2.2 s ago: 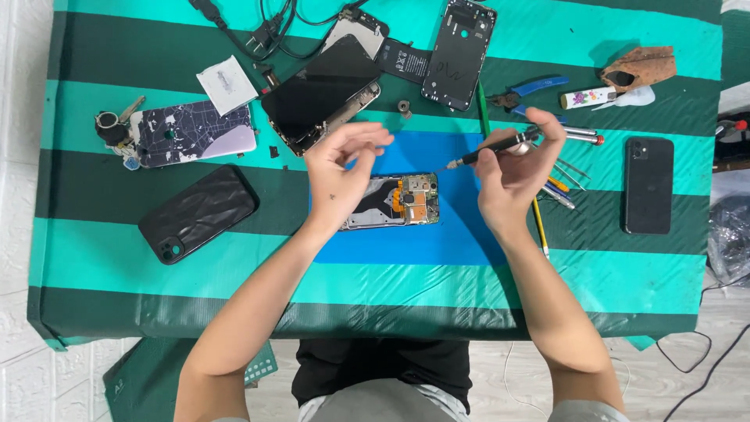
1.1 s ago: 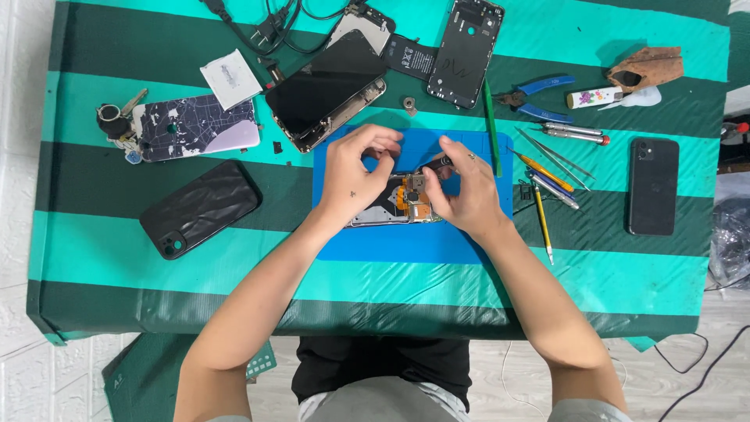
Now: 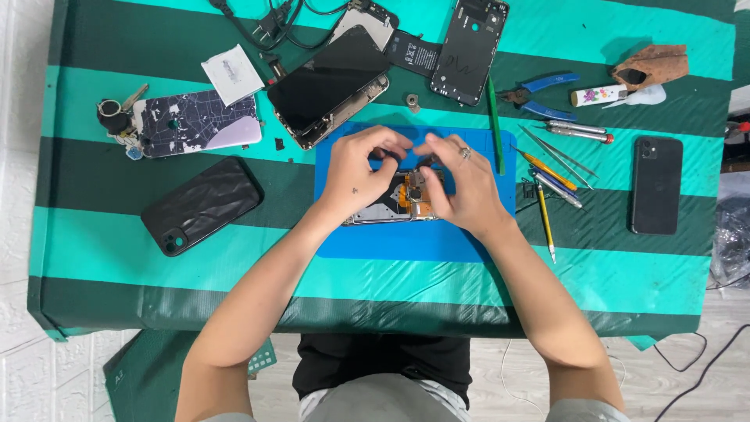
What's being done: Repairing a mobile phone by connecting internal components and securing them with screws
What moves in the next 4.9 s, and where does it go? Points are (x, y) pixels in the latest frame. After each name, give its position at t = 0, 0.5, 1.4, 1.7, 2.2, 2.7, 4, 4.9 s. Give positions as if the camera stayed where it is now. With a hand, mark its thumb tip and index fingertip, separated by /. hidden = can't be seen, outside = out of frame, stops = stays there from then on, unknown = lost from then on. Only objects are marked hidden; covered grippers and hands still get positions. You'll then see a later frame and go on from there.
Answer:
left hand: (388, 153)/(412, 146) (403, 180)/(417, 159) (394, 163)/(414, 149) stops

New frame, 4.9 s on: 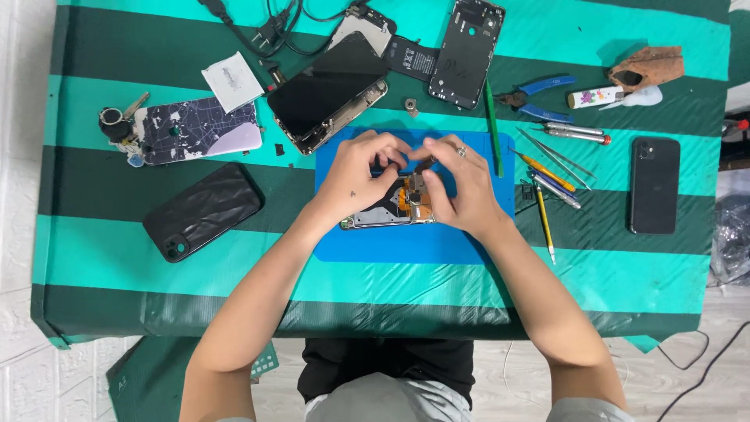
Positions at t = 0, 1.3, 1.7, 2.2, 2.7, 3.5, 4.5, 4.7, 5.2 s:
opened phone with exposed circuit board: (390, 200) (388, 199) (389, 201) (390, 201) (391, 201) (394, 200) (401, 200) (402, 198) (410, 171)
black precision screwdriver: (427, 164) (425, 178) (424, 179) (435, 178) (443, 169) (468, 169) hidden hidden (480, 188)
left hand: (393, 166)/(411, 154) (394, 164)/(409, 155) (394, 165)/(410, 154) (396, 164)/(412, 155) (396, 165)/(412, 155) (397, 234)/(399, 176) (397, 232)/(404, 177) (400, 225)/(407, 171) (402, 189)/(431, 147)
right hand: (425, 167)/(418, 143) (413, 170)/(409, 152) (410, 172)/(409, 155) (409, 169)/(407, 153) (416, 170)/(427, 144) (455, 168)/(442, 142) (432, 227)/(431, 173) (430, 223)/(433, 168) (434, 192)/(442, 134)

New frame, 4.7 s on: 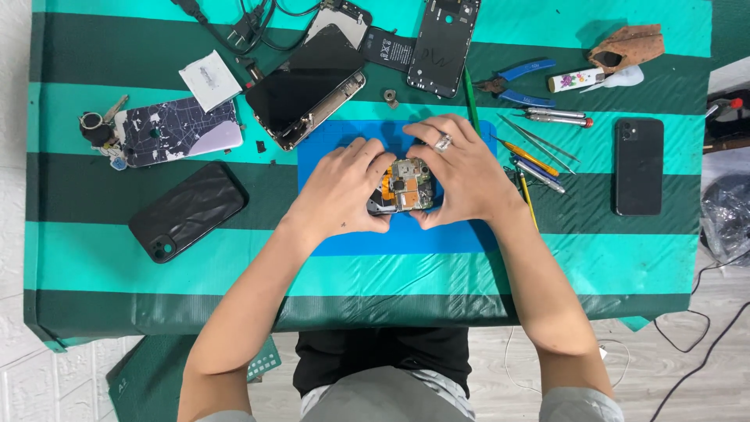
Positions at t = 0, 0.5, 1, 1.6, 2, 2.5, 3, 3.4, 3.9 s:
opened phone with exposed circuit board: (384, 190) (388, 162) (396, 152) (360, 108) (309, 82) (391, 132) (391, 142) stops
black precision screwdriver: hidden (439, 173) (439, 173) (439, 173) (437, 159) (442, 178) (445, 193) hidden hidden
left hand: (384, 217)/(389, 163) (382, 180)/(405, 137) (391, 167)/(412, 152) (371, 142)/(360, 119) (329, 115)/(303, 84) (402, 161)/(396, 130) (403, 162)/(416, 145) stops
right hand: (413, 214)/(412, 158) (414, 182)/(418, 123) (421, 176)/(442, 110) (484, 144)/(518, 89) (413, 153)/(425, 138) (449, 152)/(444, 136) (428, 165)/(424, 124) (423, 176)/(421, 127) (423, 165)/(424, 133)

